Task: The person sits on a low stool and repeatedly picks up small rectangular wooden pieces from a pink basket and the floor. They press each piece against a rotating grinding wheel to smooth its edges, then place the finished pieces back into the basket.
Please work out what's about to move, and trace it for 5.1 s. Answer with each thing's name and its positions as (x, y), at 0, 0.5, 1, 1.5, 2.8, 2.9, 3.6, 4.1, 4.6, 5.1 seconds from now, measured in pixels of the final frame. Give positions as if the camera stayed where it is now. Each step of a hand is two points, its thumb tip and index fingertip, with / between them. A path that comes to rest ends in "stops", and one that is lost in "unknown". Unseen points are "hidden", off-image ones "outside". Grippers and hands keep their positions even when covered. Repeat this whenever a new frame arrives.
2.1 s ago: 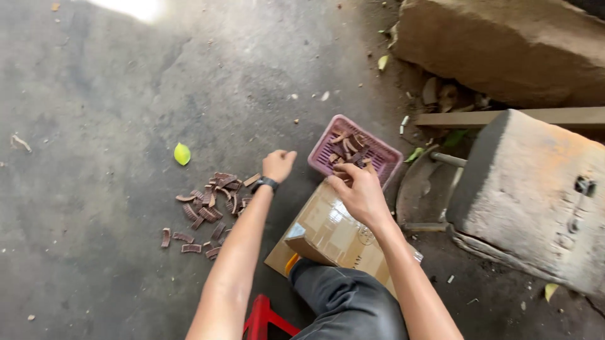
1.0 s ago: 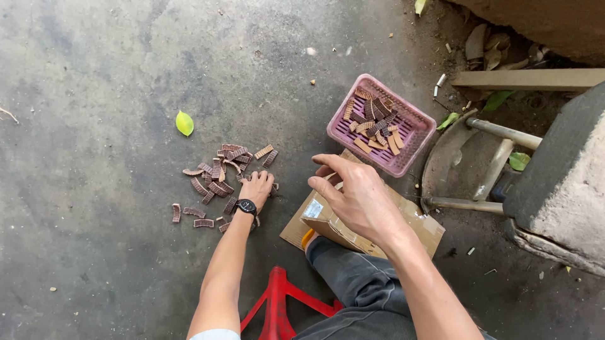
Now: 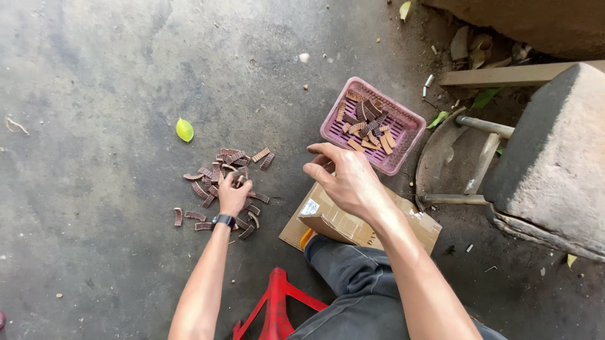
handful of small brown wooden pieces: (236, 182) (443, 203) (596, 274) (552, 238) (576, 234) (570, 231) (579, 244) (573, 241) (549, 239) (542, 237)
left hand: (250, 183)/(246, 176) (415, 203)/(442, 172) (555, 208)/(557, 215) (565, 226)/(554, 224) (576, 229)/(570, 221) (570, 226)/(568, 218) (576, 237)/(562, 230) (568, 233)/(556, 224) (559, 251)/(547, 235) (538, 241)/(534, 228)
right hand: (307, 168)/(312, 148) (435, 213)/(450, 170) (597, 267)/(604, 238) (591, 232)/(582, 227) (603, 232)/(599, 216) (585, 227)/(579, 214) (597, 246)/(594, 229) (583, 244)/(590, 225) (555, 234)/(549, 220) (524, 235)/(546, 207)

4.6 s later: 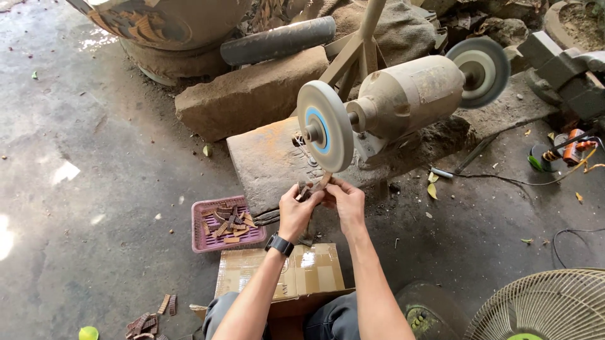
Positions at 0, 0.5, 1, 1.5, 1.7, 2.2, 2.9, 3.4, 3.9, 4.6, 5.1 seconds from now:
left hand: (321, 193)/(314, 189) (317, 194)/(314, 189) (320, 194)/(320, 196) (325, 179)/(325, 178) (317, 177)/(316, 176) (317, 183)/(314, 184) (318, 182)/(314, 182) (304, 177)/(319, 198) (330, 203)/(330, 203) (313, 177)/(313, 179) (320, 182)/(316, 184)
right hand: (330, 185)/(326, 180) (322, 195)/(321, 175) (325, 191)/(325, 186) (341, 177)/(341, 174) (331, 177)/(327, 173) (330, 181)/(326, 173) (327, 181)/(322, 177) (328, 190)/(326, 182) (330, 185)/(330, 187) (328, 174)/(329, 176) (330, 177)/(331, 178)

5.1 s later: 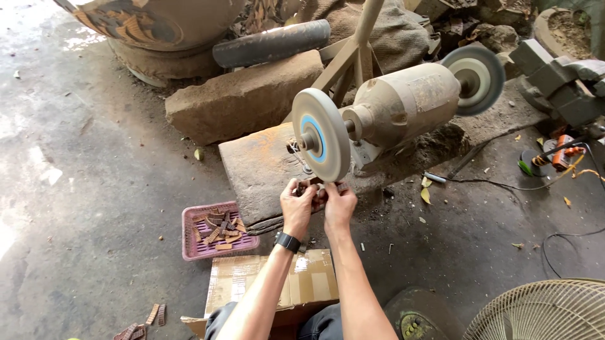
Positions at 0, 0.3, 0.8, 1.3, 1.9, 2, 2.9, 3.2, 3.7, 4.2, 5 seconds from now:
handful of small brown wooden pieces: (310, 191) (298, 191) (311, 192) (312, 191) (309, 197) (309, 196) (308, 191) (318, 191) (305, 189) (311, 190) (317, 204)
left hand: (316, 185)/(311, 187) (298, 189)/(294, 183) (321, 188)/(315, 190) (323, 186)/(319, 189) (319, 194)/(314, 198) (319, 194)/(314, 194) (319, 190)/(318, 187) (322, 184)/(322, 184) (306, 186)/(303, 185) (322, 187)/(315, 191) (320, 202)/(321, 203)
right hand: (326, 180)/(326, 181) (311, 185)/(311, 184) (334, 183)/(328, 182) (332, 185)/(327, 180) (328, 186)/(328, 182) (329, 186)/(328, 183) (329, 190)/(333, 181) (338, 183)/(336, 183) (319, 180)/(319, 182) (331, 183)/(324, 180) (336, 185)/(336, 183)

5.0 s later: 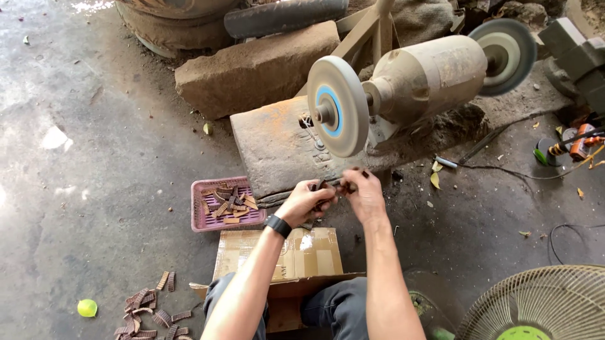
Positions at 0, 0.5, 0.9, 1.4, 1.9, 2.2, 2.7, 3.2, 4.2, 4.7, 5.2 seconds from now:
handful of small brown wooden pieces: (327, 190) (328, 182) (326, 176) (325, 174) (323, 176) (322, 175) (321, 174) (324, 178) (318, 177) (324, 176) (327, 178)
left hand: (331, 188)/(331, 190) (335, 186)/(333, 187) (321, 163)/(322, 163) (324, 166)/(322, 168) (329, 173)/(324, 174) (327, 173)/(323, 174) (328, 173)/(324, 175) (329, 178)/(328, 172) (316, 174)/(312, 170) (331, 175)/(324, 176) (333, 178)/(328, 179)
right hand: (347, 172)/(347, 170) (346, 171)/(347, 176) (337, 162)/(334, 165) (338, 162)/(337, 168) (339, 169)/(336, 165) (336, 171)/(334, 167) (336, 170)/(334, 168) (335, 178)/(337, 169) (330, 170)/(329, 171) (338, 173)/(335, 168) (341, 168)/(339, 165)

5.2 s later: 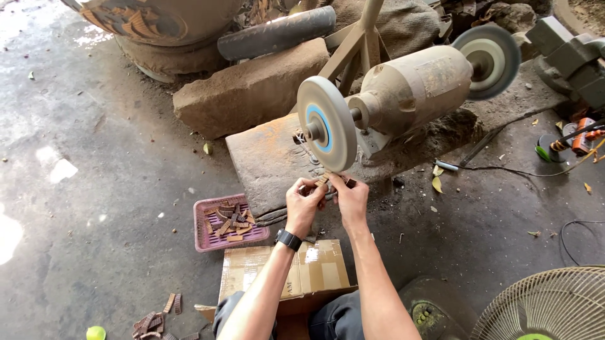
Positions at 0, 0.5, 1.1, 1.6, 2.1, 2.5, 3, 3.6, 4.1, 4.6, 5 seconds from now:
handful of small brown wooden pieces: (319, 186) (324, 214) (326, 179) (334, 180) (314, 178) (323, 181) (326, 181) (319, 183) (328, 181) (315, 178) (324, 182)
left hand: (324, 185)/(319, 187) (317, 182)/(339, 206) (318, 181)/(319, 179) (325, 174)/(326, 172) (306, 175)/(305, 175) (322, 180)/(317, 181) (323, 181)/(319, 182) (320, 193)/(312, 190) (316, 178)/(319, 177) (306, 176)/(307, 176) (322, 181)/(318, 180)
right hand: (331, 175)/(329, 172) (321, 208)/(320, 212) (337, 176)/(336, 175) (342, 169)/(343, 171) (322, 171)/(323, 171) (330, 174)/(328, 173) (331, 175)/(330, 172) (323, 181)/(323, 175) (334, 179)/(334, 176) (322, 173)/(322, 174) (332, 177)/(330, 170)

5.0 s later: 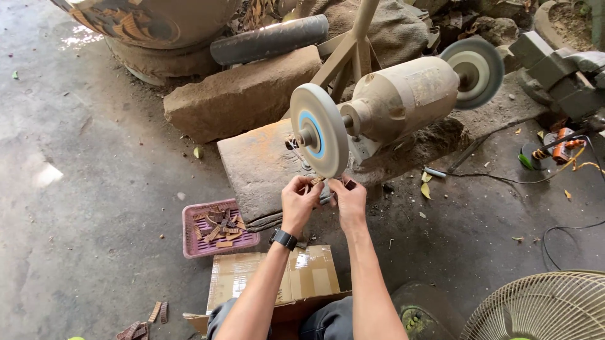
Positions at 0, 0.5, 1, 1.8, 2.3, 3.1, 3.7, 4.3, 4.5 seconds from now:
left hand: (321, 183)/(316, 182) (317, 183)/(312, 185) (322, 193)/(317, 192) (326, 195)/(322, 191) (321, 178)/(322, 178) (314, 183)/(308, 182) (321, 182)/(316, 187) (316, 196)/(313, 182) (314, 188)/(314, 181)
right hand: (330, 179)/(328, 172) (326, 180)/(323, 180) (334, 179)/(334, 180) (333, 183)/(333, 183) (334, 173)/(335, 177) (326, 181)/(324, 182) (327, 182)/(325, 180) (319, 193)/(319, 188) (328, 191)/(331, 185)

